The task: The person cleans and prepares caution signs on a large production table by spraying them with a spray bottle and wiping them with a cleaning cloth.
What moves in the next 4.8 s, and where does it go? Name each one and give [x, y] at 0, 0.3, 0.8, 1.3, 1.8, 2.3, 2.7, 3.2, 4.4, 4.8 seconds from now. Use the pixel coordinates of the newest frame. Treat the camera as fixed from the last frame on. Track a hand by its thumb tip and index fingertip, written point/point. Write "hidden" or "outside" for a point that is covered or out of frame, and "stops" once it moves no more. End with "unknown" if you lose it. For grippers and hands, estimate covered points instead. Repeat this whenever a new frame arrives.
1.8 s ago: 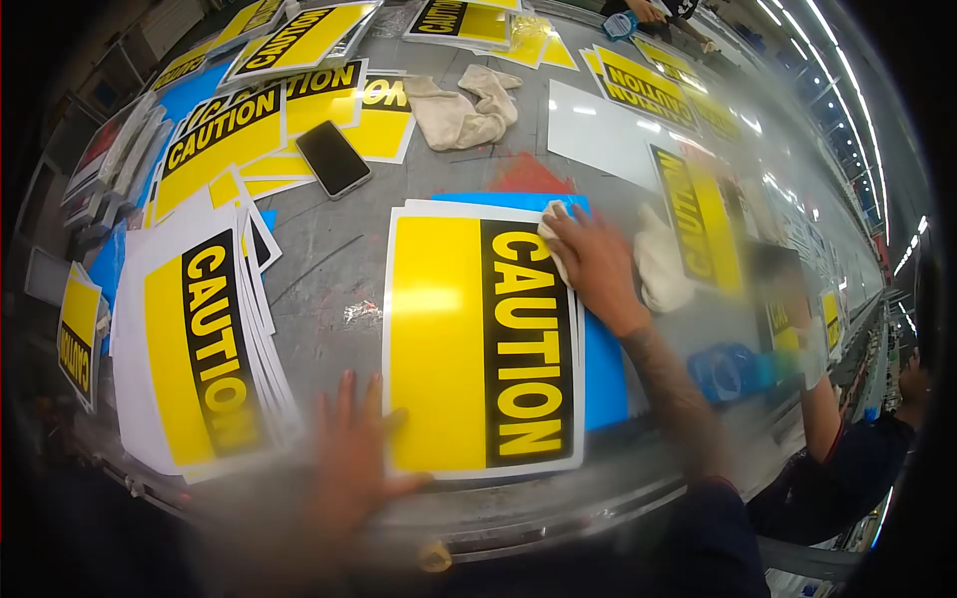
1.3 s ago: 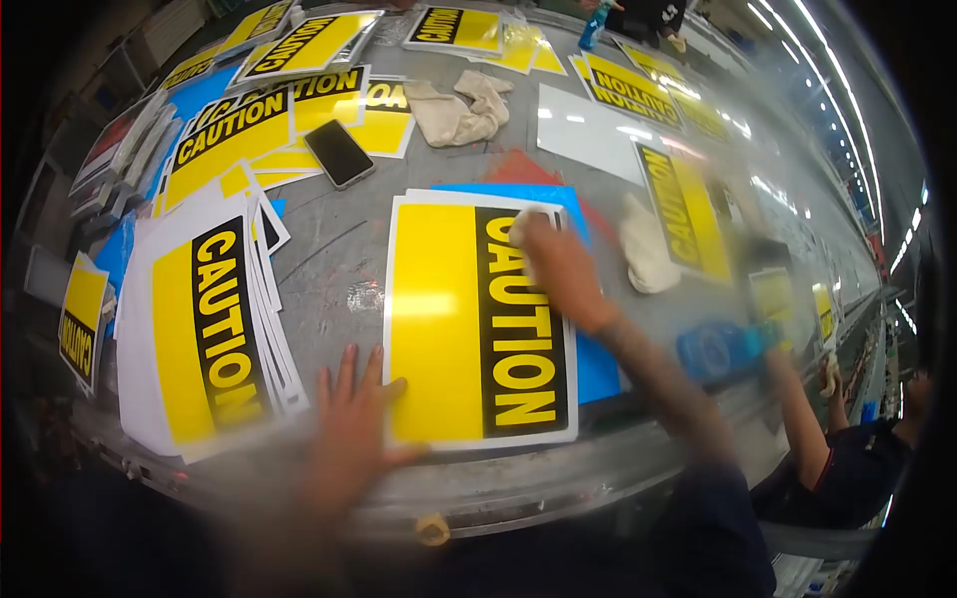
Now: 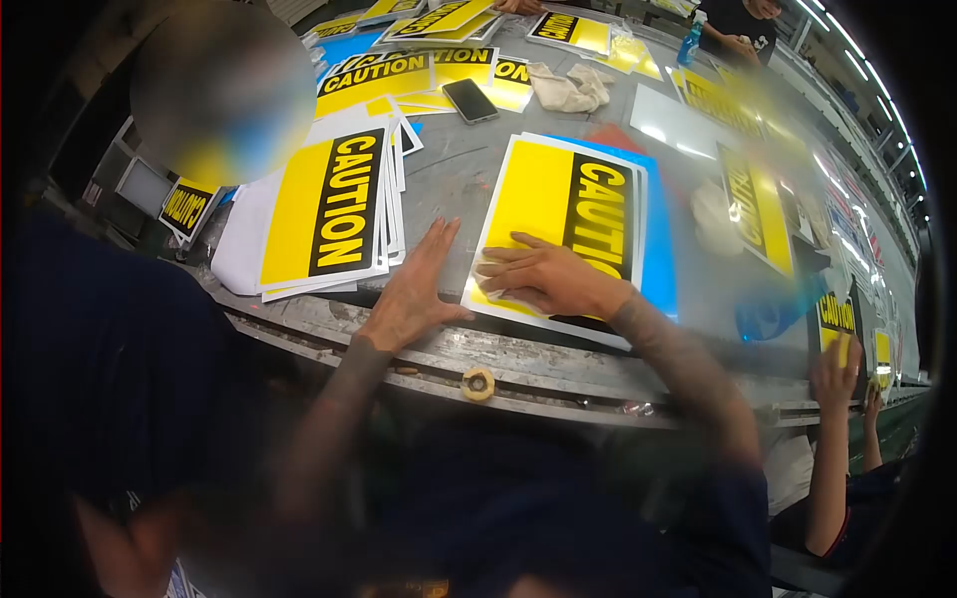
off-white cleaning cloth: [493, 280] [494, 307] [486, 312] [568, 244] [548, 283] [593, 278] [585, 283] [551, 208] [625, 165] [627, 156]
right hand: [506, 303]/[484, 291] [501, 319]/[483, 316] [496, 319]/[467, 309] [566, 255]/[557, 242] [557, 306]/[538, 286] [592, 303]/[575, 281] [574, 317]/[553, 291] [566, 233]/[547, 212] [560, 214]/[538, 188] [623, 157]/[626, 136]

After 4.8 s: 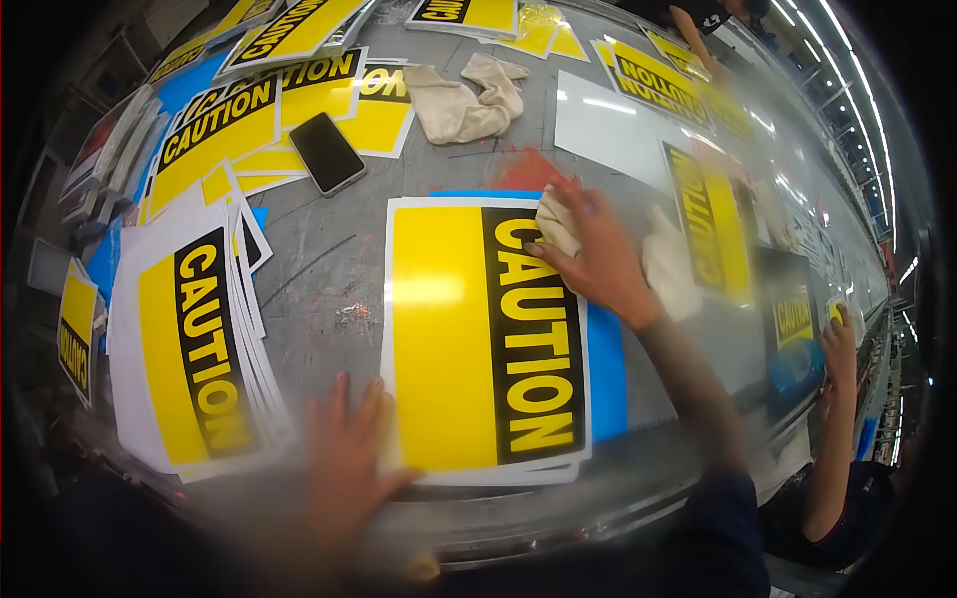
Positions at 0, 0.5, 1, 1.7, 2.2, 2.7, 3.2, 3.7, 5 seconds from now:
off-white cleaning cloth: [559, 221] [510, 266] [462, 310] [570, 226] [583, 189] [444, 440] [430, 282] [402, 240] [439, 173]
left hand: [424, 480]/[385, 401] [407, 486]/[364, 419] [400, 483]/[377, 429] [399, 482]/[379, 431] [399, 482]/[377, 430] [403, 481]/[379, 425] [406, 482]/[373, 422] [405, 481]/[390, 427] [403, 479]/[390, 431]
right hand: [555, 227]/[559, 192] [521, 260]/[515, 205] [472, 324]/[446, 268] [584, 240]/[582, 204] [598, 199]/[596, 169] [460, 489]/[411, 455] [440, 309]/[406, 263] [391, 263]/[373, 211] [444, 179]/[445, 142]

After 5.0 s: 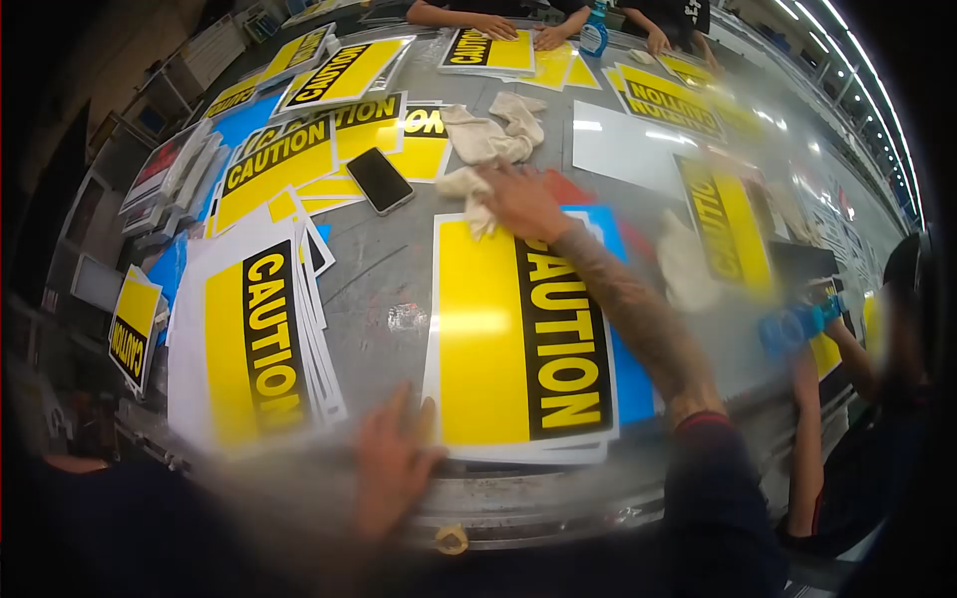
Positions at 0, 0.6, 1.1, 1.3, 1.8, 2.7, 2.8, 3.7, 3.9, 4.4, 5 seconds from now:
off-white cleaning cloth: [476, 194] [476, 383] [501, 388] [495, 387] [502, 387] [474, 242] [470, 237] [478, 145] [503, 145] [454, 368] [450, 416]
left hand: [441, 454]/[432, 406] [440, 450]/[428, 401] [357, 459]/[388, 468] [409, 287]/[393, 261] [435, 202]/[433, 189] [423, 205]/[437, 209] [421, 202]/[433, 210] [439, 228]/[418, 179] [440, 223]/[438, 198] [449, 227]/[448, 212] [445, 226]/[449, 194]
right hand: [479, 198]/[479, 168] [503, 434]/[463, 388] [521, 432]/[487, 386] [519, 420]/[499, 349] [514, 413]/[502, 354] [452, 277]/[446, 220] [445, 273]/[443, 213] [461, 149]/[470, 139] [495, 158]/[503, 136] [461, 411]/[429, 371] [461, 462]/[418, 440]

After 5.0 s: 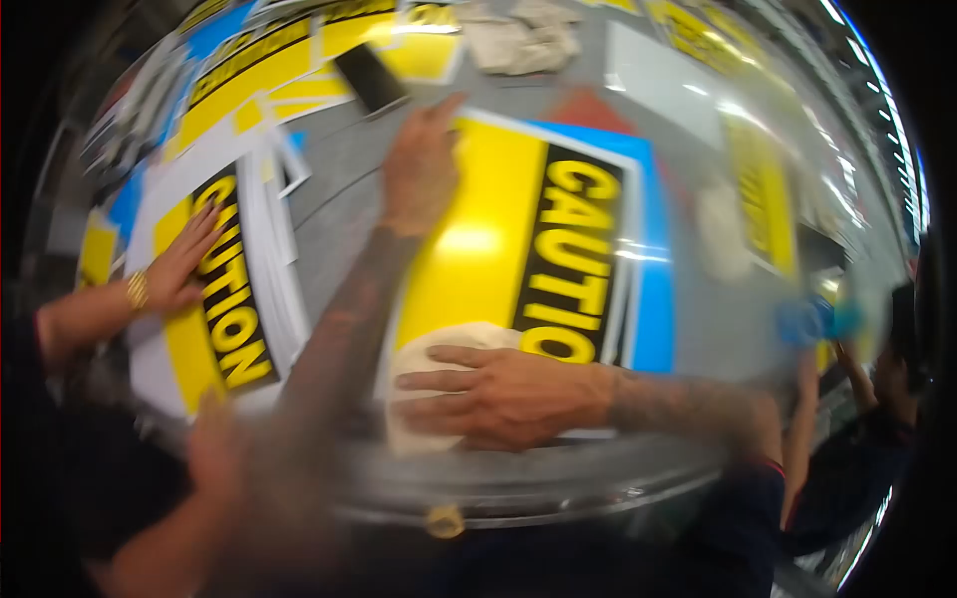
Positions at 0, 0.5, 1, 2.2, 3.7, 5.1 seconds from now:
off-white cleaning cloth: [449, 381] [557, 249] [610, 180] [617, 264] [555, 156] [499, 190]
left hand: [452, 136]/[460, 97] [464, 138]/[469, 118] [505, 163]/[471, 116] [503, 162]/[470, 116] [502, 159]/[466, 113] [454, 122]/[450, 118]
right hand: [461, 438]/[409, 413] [559, 305]/[534, 244] [606, 228]/[594, 174] [618, 306]/[608, 251] [549, 185]/[544, 132] [472, 233]/[458, 178]

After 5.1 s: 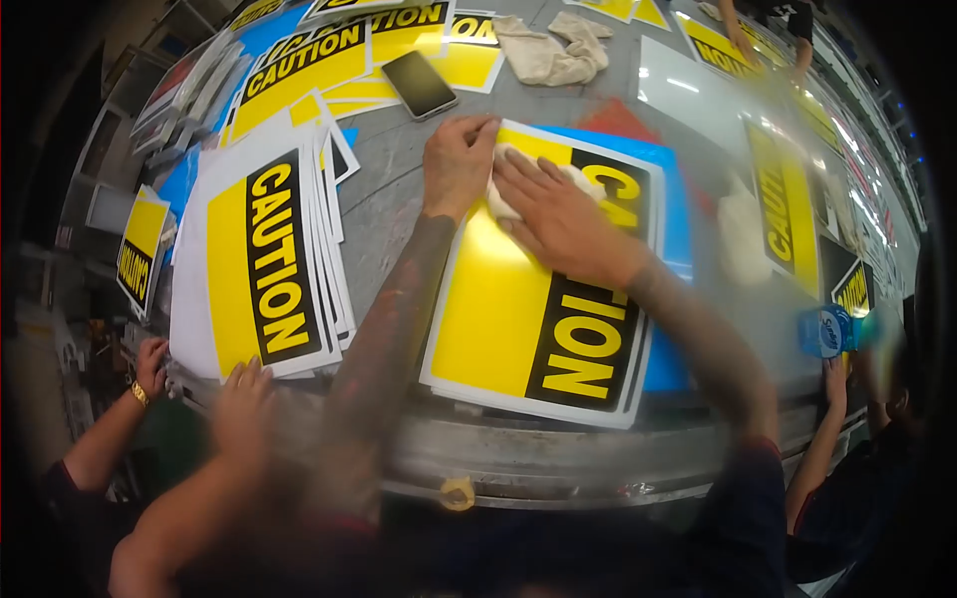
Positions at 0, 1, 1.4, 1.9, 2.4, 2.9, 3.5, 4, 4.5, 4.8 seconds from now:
yellow and black caution sign: [541, 272] [539, 290] [532, 292] [522, 315] [525, 312] [514, 315] [351, 207] [261, 235] stops
off-white cleaning cloth: [531, 187] [601, 266] [610, 464] [620, 386] [511, 396] [495, 308] [709, 285] [732, 297] [748, 295] [739, 298]
left hand: [493, 126]/[490, 123] [495, 135]/[487, 107] [498, 138]/[486, 110] [448, 244]/[426, 216] [433, 397]/[414, 340] [431, 395]/[414, 342] [255, 313]/[240, 267] [196, 294]/[197, 268] [274, 269]/[262, 229] [493, 323]/[455, 225]
right hand: [505, 224]/[495, 175] [603, 288]/[577, 250] [621, 462]/[594, 444] [639, 388]/[613, 348] [522, 417]/[470, 408] [548, 326]/[486, 317] [722, 297]/[713, 263] [743, 311]/[736, 273] [743, 308]/[741, 271] [730, 312]/[732, 273]

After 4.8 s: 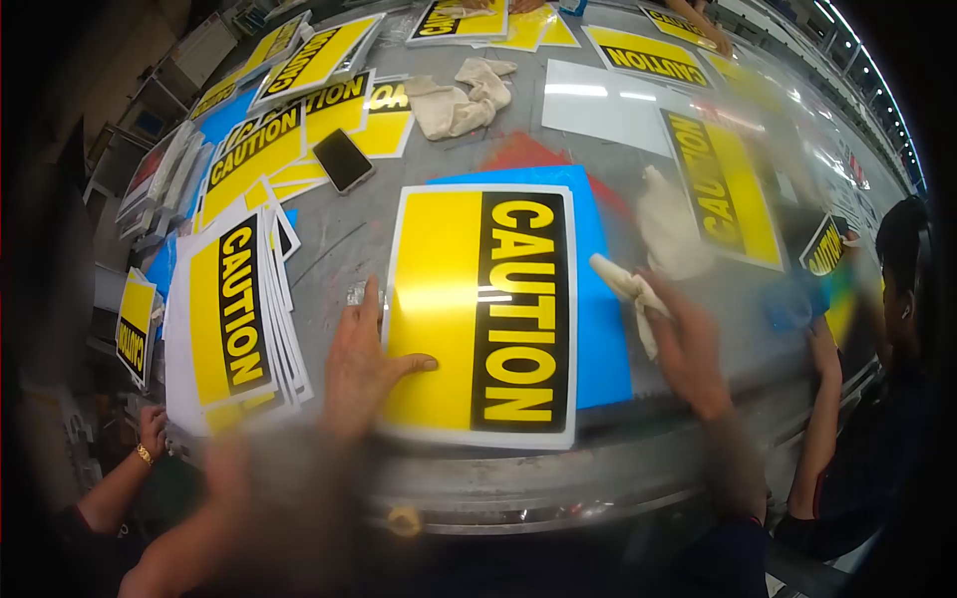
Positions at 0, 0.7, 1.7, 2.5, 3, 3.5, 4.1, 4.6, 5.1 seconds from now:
off-white cleaning cloth: [634, 296] [634, 364] [634, 364] [634, 364] [634, 364] [634, 364] [634, 364] [562, 258] [508, 291]
blue spray bottle: [797, 302] [797, 302] [645, 393] [614, 269] [602, 328] [742, 293] [772, 311] stops
left hand: [418, 365]/[369, 284] [411, 395]/[414, 344] [529, 586]/[572, 562] [431, 544]/[463, 507] [453, 520]/[489, 479] [353, 492]/[365, 453] [401, 460]/[403, 375] [404, 448]/[395, 360] [411, 443]/[384, 361]
right hand: [648, 312]/[639, 272] [856, 288]/[861, 290] [581, 417]/[575, 377] [536, 243]/[540, 215] [508, 335]/[501, 282] [777, 203]/[777, 178] [830, 333]/[847, 327] [563, 262]/[580, 228] [518, 358]/[486, 311]

